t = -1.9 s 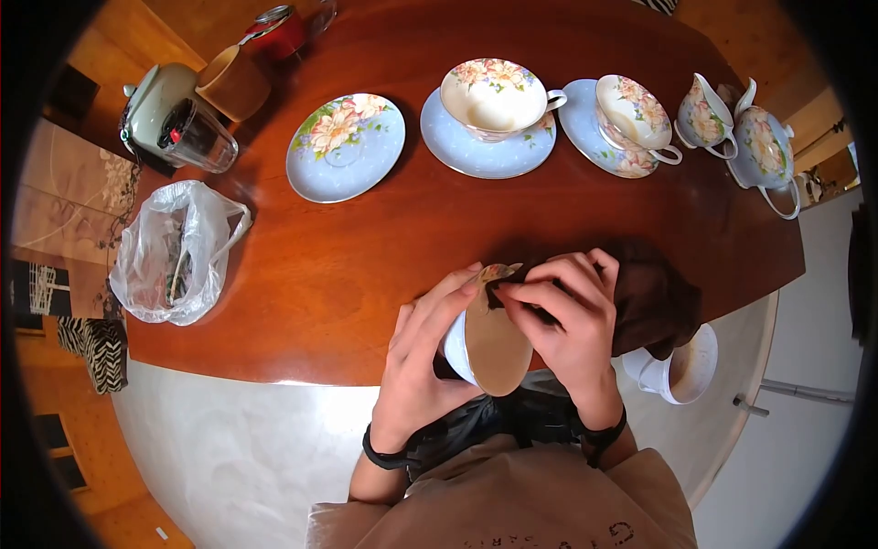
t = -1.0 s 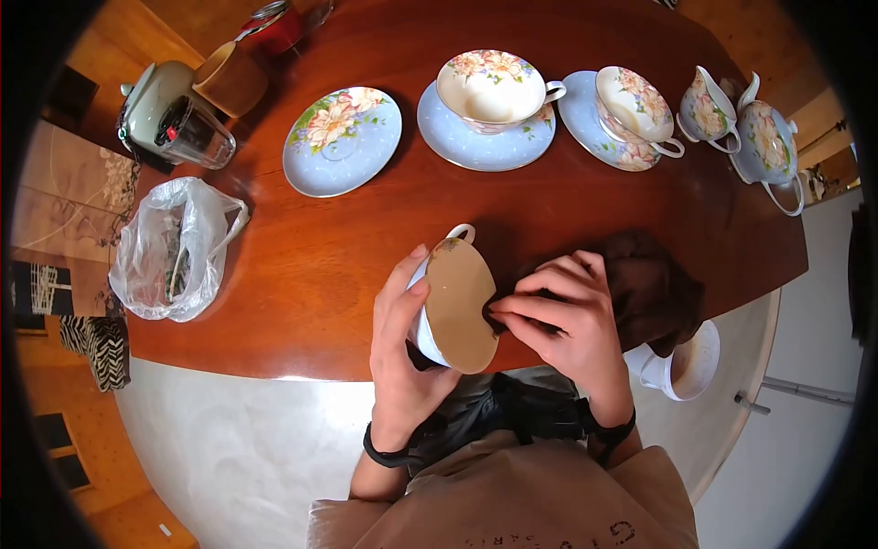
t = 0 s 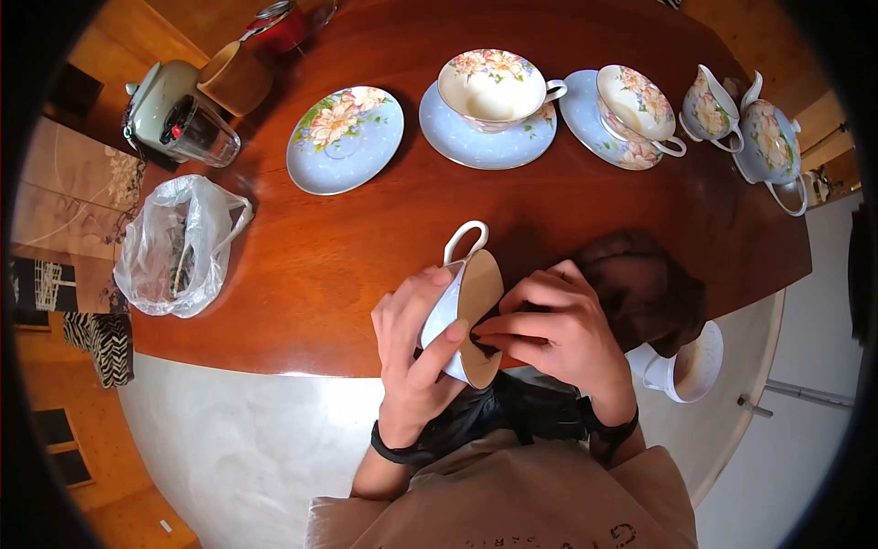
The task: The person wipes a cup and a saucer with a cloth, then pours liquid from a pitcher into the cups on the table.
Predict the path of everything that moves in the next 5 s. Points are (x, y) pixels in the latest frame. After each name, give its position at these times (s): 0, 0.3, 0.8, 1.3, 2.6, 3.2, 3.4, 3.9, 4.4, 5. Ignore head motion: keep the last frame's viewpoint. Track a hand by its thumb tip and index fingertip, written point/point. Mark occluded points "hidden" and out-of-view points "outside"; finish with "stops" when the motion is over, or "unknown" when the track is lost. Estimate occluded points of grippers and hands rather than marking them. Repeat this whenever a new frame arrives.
blue floral teacup: (462, 317) (464, 322) (459, 316) (461, 317) (463, 308) (463, 307) (464, 307) (461, 304) (460, 305) (451, 304)
left hand: (492, 336)/(464, 320) (488, 338)/(445, 327) (488, 334)/(455, 320) (492, 333)/(425, 313) (490, 328)/(438, 297) (490, 329)/(426, 299) (490, 330)/(423, 295) (496, 329)/(429, 291) (488, 325)/(411, 282) (481, 324)/(389, 282)
right hand: (499, 343)/(488, 330) (502, 361)/(493, 350) (488, 339)/(482, 325) (505, 357)/(508, 345) (521, 361)/(521, 352) (521, 343)/(523, 336) (535, 322)/(535, 313) (507, 334)/(504, 321) (522, 288)/(523, 279) (531, 291)/(532, 281)

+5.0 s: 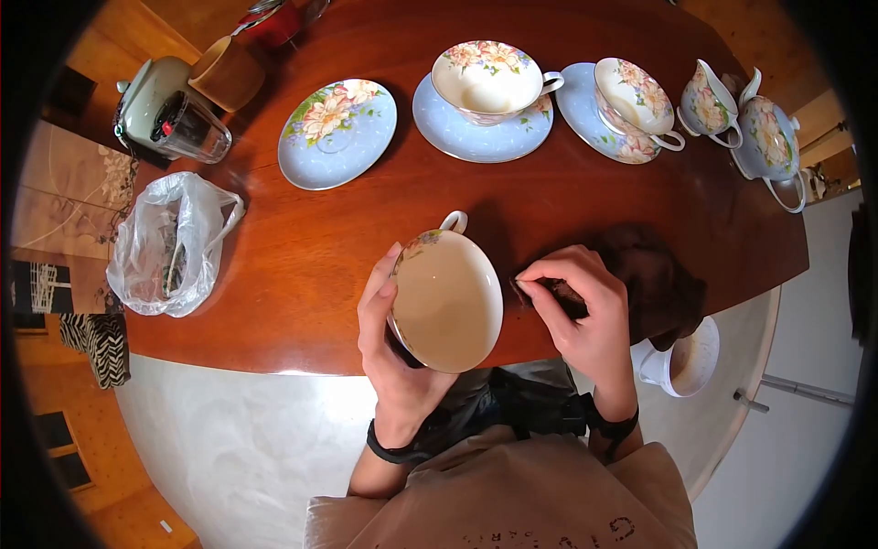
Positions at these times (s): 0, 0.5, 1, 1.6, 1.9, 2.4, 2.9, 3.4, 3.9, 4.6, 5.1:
blue floral teacup: (446, 301) (420, 312) (373, 331) (375, 332) (388, 341) (444, 347) (448, 355) (449, 353) (459, 359) (413, 322) (441, 311)
brown cloth: (649, 285) (645, 291) (635, 289) (635, 286) (636, 287) (623, 287) (637, 290) (638, 293) (636, 293) (640, 308) (631, 317)
left hand: (477, 321)/(382, 279) (481, 370)/(342, 268) (366, 406)/(341, 263) (344, 398)/(351, 259) (360, 416)/(363, 268) (436, 414)/(427, 277) (439, 423)/(437, 280) (448, 417)/(441, 280) (471, 411)/(453, 287) (474, 382)/(403, 247) (479, 366)/(429, 265)
right hand: (528, 287)/(529, 277) (526, 289)/(528, 283) (521, 291)/(521, 286) (519, 293)/(520, 286) (521, 294)/(521, 286) (476, 328)/(475, 313) (486, 277)/(489, 262) (476, 321)/(475, 306) (478, 311)/(478, 298) (530, 309)/(532, 291) (539, 316)/(548, 303)

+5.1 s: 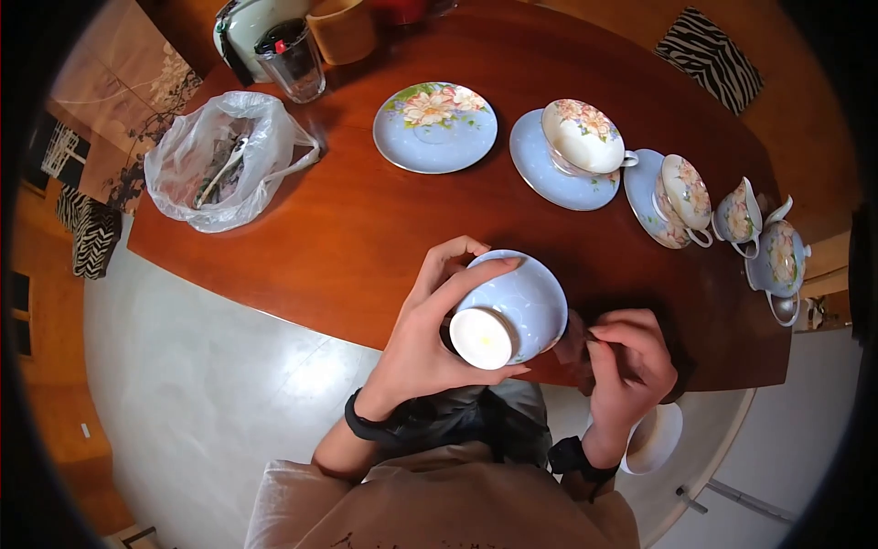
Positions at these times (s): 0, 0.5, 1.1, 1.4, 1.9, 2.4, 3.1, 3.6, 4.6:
blue floral teacup: (508, 309) (509, 313) (511, 302) (509, 302) (505, 300) (507, 300) (511, 304) (503, 295) (493, 294)
brown cloth: (652, 353) (648, 346) (640, 340) (628, 335) (637, 339) (623, 334) (636, 340) (626, 335) (613, 338)
left hand: (518, 366)/(516, 266) (520, 364)/(518, 269) (527, 350)/(508, 257) (517, 352)/(505, 256) (523, 345)/(500, 258) (513, 354)/(494, 254) (519, 352)/(498, 258) (511, 360)/(482, 250) (506, 358)/(469, 242)
right hand: (580, 337)/(595, 326) (541, 324)/(546, 307) (553, 331)/(562, 318) (530, 347)/(532, 333) (539, 320)/(539, 302) (521, 361)/(514, 342) (553, 329)/(570, 325) (513, 352)/(530, 344) (611, 318)/(629, 314)

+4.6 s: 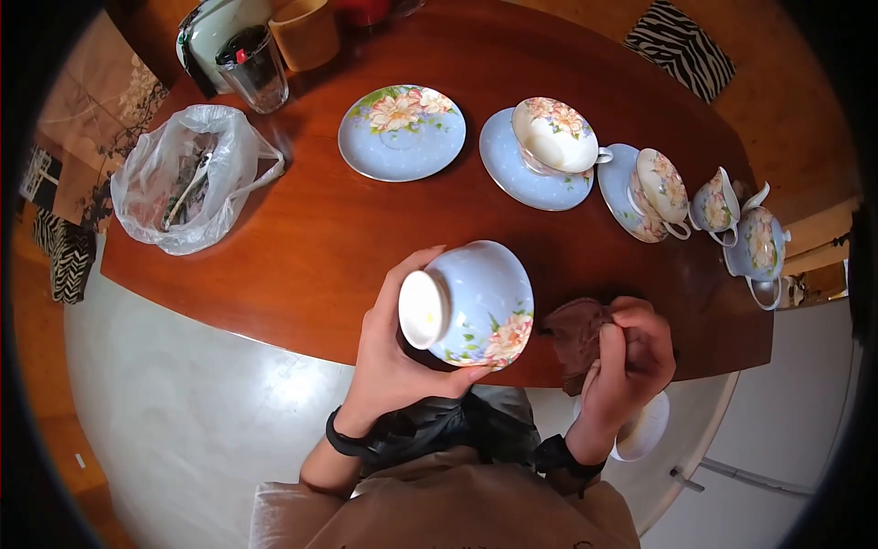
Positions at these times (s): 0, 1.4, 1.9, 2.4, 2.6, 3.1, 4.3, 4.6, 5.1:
blue floral teacup: (471, 306) (547, 347) (557, 364) (565, 340) (596, 348) (596, 336) (577, 324) (545, 282) (545, 313)
brown cloth: (597, 343) (588, 340) (662, 348) (646, 317) (634, 304) (646, 302) (633, 295) (637, 313) (622, 315)
left hand: (489, 370)/(442, 254) (557, 417)/(527, 293) (555, 438)/(565, 305) (526, 371)/(535, 300) (577, 426)/(560, 286) (588, 413)/(566, 280) (584, 404)/(528, 273) (571, 349)/(476, 247) (551, 361)/(512, 250)
right hand: (593, 322)/(612, 318) (628, 405)/(629, 394) (761, 395)/(766, 377) (661, 351)/(662, 297) (654, 334)/(638, 289) (658, 326)/(638, 288) (661, 337)/(598, 286) (638, 379)/(592, 304) (579, 376)/(586, 356)

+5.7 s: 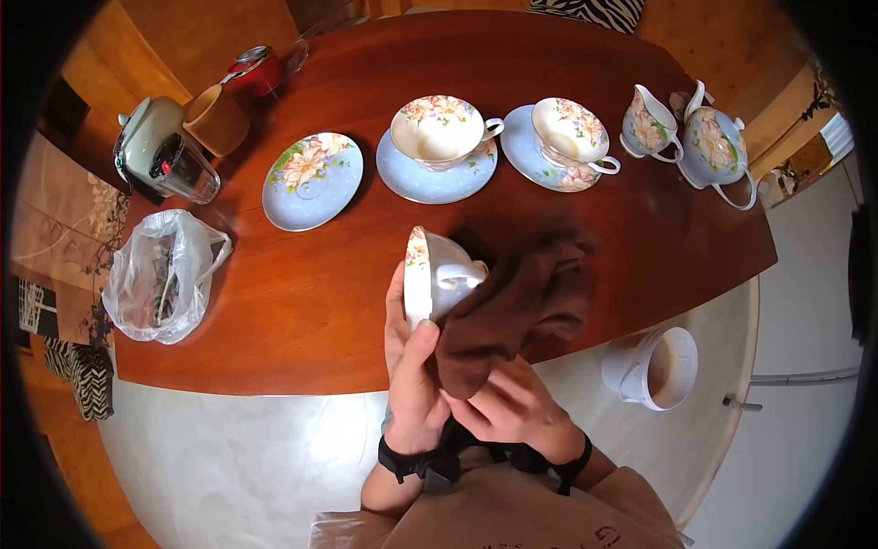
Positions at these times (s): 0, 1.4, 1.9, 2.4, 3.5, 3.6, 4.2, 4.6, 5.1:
blue floral teacup: (439, 279) (430, 289) (427, 286) (418, 291) (235, 315) (229, 313) (212, 293) stops
brown cloth: (519, 305) (509, 298) (507, 299) (504, 299) (504, 271) (503, 271) (510, 282) (524, 289) (526, 287)
left hand: (428, 326)/(414, 264) (402, 342)/(404, 274) (396, 338)/(404, 274) (363, 335)/(405, 286) (280, 331)/(197, 295) (274, 328)/(194, 294) (247, 299)/(190, 286) (231, 265)/(195, 231) (281, 155)/(284, 159)
right hand: (457, 387)/(451, 371) (449, 391)/(444, 367) (442, 402)/(440, 379) (426, 399)/(436, 382) (472, 339)/(468, 321) (477, 340)/(472, 324) (483, 339)/(484, 331) (528, 340)/(540, 307) (538, 334)/(532, 302)

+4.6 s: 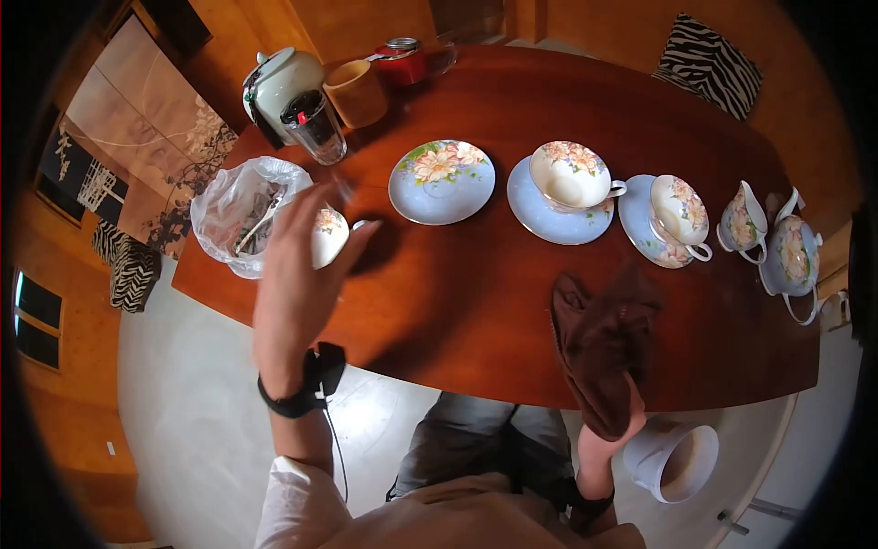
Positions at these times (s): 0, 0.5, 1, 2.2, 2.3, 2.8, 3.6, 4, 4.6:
brown cloth: (604, 340) (605, 339) (604, 335) (570, 345) (571, 354) (563, 329) (573, 332) (539, 330) (567, 323)
blue floral saucer: (442, 183) (444, 182) (447, 178) (507, 331) (507, 326) (503, 320) (511, 328) (495, 286) (508, 326)
left hand: (362, 230)/(335, 187) (416, 148)/(415, 151) (424, 127)/(416, 127) (461, 295)/(487, 283) (459, 293)/(485, 281) (458, 298)/(488, 300) (465, 298)/(489, 283) (461, 299)/(489, 286) (458, 295)/(482, 279)
right hand: (592, 387)/(611, 361) (601, 384)/(605, 355) (622, 380)/(613, 346) (491, 433)/(526, 382) (497, 448)/(529, 400) (486, 392)/(532, 380) (498, 407)/(545, 381) (446, 423)/(468, 370) (497, 403)/(530, 338)

